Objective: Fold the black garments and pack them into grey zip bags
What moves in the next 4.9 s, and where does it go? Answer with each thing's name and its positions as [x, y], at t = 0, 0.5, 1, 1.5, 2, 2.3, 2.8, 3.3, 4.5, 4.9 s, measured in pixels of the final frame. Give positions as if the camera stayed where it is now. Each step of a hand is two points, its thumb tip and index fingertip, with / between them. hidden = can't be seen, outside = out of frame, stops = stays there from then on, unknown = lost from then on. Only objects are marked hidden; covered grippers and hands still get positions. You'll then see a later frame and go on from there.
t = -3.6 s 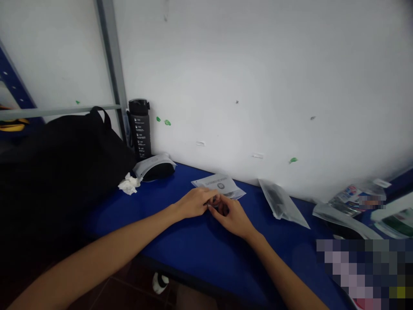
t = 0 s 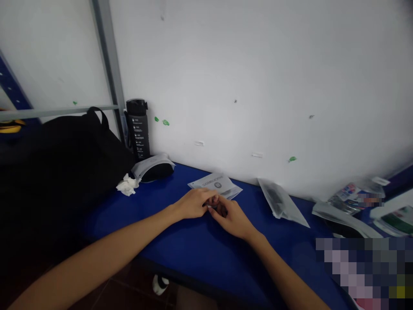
right hand: [211, 209]/[212, 208] [210, 209]/[212, 208] [211, 210]/[212, 208] [211, 210]/[211, 207] [211, 210]/[211, 207] [210, 210]/[211, 207] [210, 209]/[211, 207] [211, 207]/[211, 208] [216, 207]/[217, 209] [220, 202]/[221, 206]

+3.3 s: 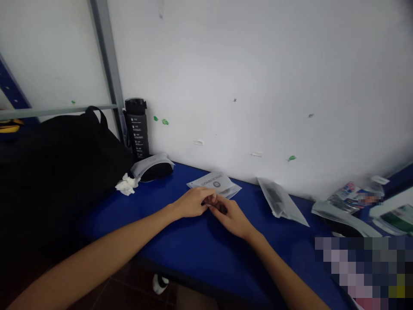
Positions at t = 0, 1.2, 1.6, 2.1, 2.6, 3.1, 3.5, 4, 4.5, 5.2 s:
grey zip bag with round logo: [215, 184] [211, 184] [211, 184] [214, 187] [216, 188] [217, 189] [216, 188] [218, 184] [239, 205] [232, 193]
left hand: [205, 205]/[213, 204] [205, 204]/[210, 209] [206, 203]/[209, 209] [208, 204]/[210, 211] [208, 206]/[210, 213] [207, 207]/[209, 214] [208, 200]/[216, 206] [205, 193]/[214, 191] [210, 198]/[217, 204] [208, 187]/[214, 181]
right hand: [210, 206]/[210, 207] [216, 206]/[216, 208] [219, 201]/[220, 205] [227, 196]/[228, 198] [234, 194]/[235, 196] [238, 192]/[241, 196] [241, 195]/[243, 199] [230, 196]/[229, 183] [233, 196]/[231, 185] [229, 202]/[228, 180]

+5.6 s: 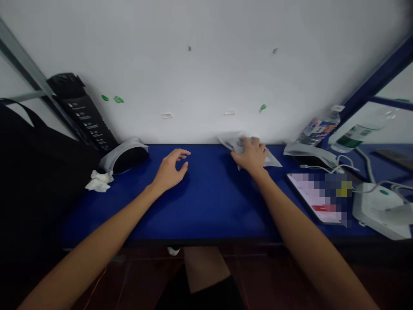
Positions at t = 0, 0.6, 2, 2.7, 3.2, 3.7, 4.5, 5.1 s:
grey zip bag with round logo: [236, 146] [255, 133] [265, 148] [263, 156] stops
frosted grey zip bag: [267, 157] [267, 157] [251, 139] [195, 156] [195, 152] [192, 153] [198, 157] [198, 155]
left hand: [186, 163]/[191, 155] [186, 165]/[194, 162] [186, 166]/[193, 166] [179, 165]/[183, 160] [178, 156]/[179, 157] [178, 158]/[180, 159] [191, 166]/[192, 168] [195, 170]/[196, 170]
right hand: [233, 151]/[242, 138] [251, 144]/[261, 133] [251, 147]/[247, 147] [201, 168]/[201, 170] [211, 156]/[212, 157] [212, 159]/[213, 160] [202, 169]/[202, 170] [200, 170]/[200, 174]

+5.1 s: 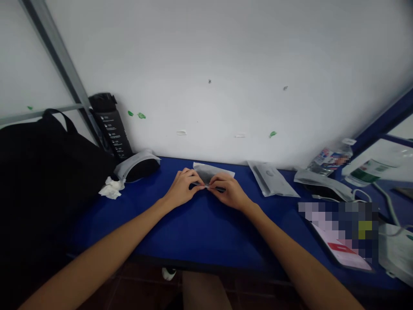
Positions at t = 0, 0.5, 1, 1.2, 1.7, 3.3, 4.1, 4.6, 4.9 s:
frosted grey zip bag: [212, 174] [210, 175] [212, 174] [213, 177] [219, 174] stops
left hand: [204, 186]/[204, 187] [190, 177]/[192, 177] [194, 178]/[193, 181] [195, 178]/[194, 180] [202, 181]/[200, 181] [201, 176]/[195, 186] [191, 167]/[191, 174] [182, 163]/[187, 175] [181, 163]/[190, 175]
right hand: [209, 187]/[209, 192] [212, 184]/[213, 189] [209, 188]/[212, 190] [209, 186]/[214, 190] [209, 186]/[215, 190] [216, 185]/[221, 187] [218, 183]/[221, 183] stops

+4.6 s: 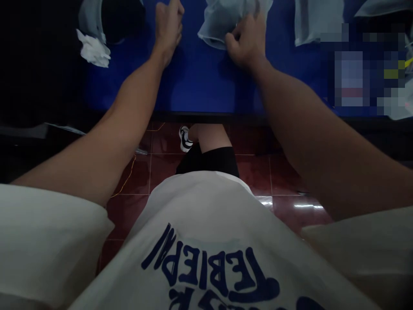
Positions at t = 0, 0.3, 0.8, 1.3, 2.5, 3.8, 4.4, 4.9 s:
frosted grey zip bag: [231, 20] [231, 20] [231, 22] [229, 23] [224, 7] [210, 8] [209, 2] [206, 12]
black garment: hidden hidden hidden hidden hidden [201, 24] [200, 14] [206, 18]
left hand: outside/[181, 15] outside/[185, 16] outside/[183, 16] [182, 6]/[179, 20] [199, 20]/[197, 37] outside/[182, 30] [193, 7]/[186, 17] [187, 17]/[183, 7]
right hand: [228, 36]/[233, 38] [230, 36]/[232, 39] [228, 36]/[227, 42] [227, 40]/[230, 44] [216, 46]/[222, 41] [216, 32]/[215, 40] [215, 26]/[210, 32] [218, 35]/outside

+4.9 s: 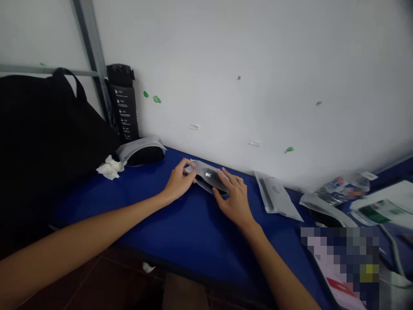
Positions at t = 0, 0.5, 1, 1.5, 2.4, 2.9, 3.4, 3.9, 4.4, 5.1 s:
frosted grey zip bag: [208, 176] [209, 180] [208, 185] [208, 186] [226, 188] [219, 187] [220, 210] [258, 240] [269, 238] [269, 238]
black garment: [208, 178] [206, 187] [204, 198] [208, 199] [210, 183] [192, 176] [192, 174] [193, 177] [199, 180] [211, 185]
left hand: [195, 174]/[194, 168] [197, 178]/[196, 178] [213, 211]/[215, 186] [208, 200]/[212, 193] [204, 180]/[203, 172] [188, 154]/[191, 164] [186, 153]/[189, 165] [187, 156]/[184, 169] [193, 158]/[189, 169] [203, 170]/[197, 168]
right hand: [215, 189]/[215, 171] [216, 185]/[213, 180] [215, 189]/[210, 183] [215, 183]/[209, 175] [231, 179]/[232, 175] [227, 193]/[222, 174] [211, 215]/[213, 191] [250, 234]/[242, 212] [233, 195]/[227, 185] [221, 186]/[229, 163]

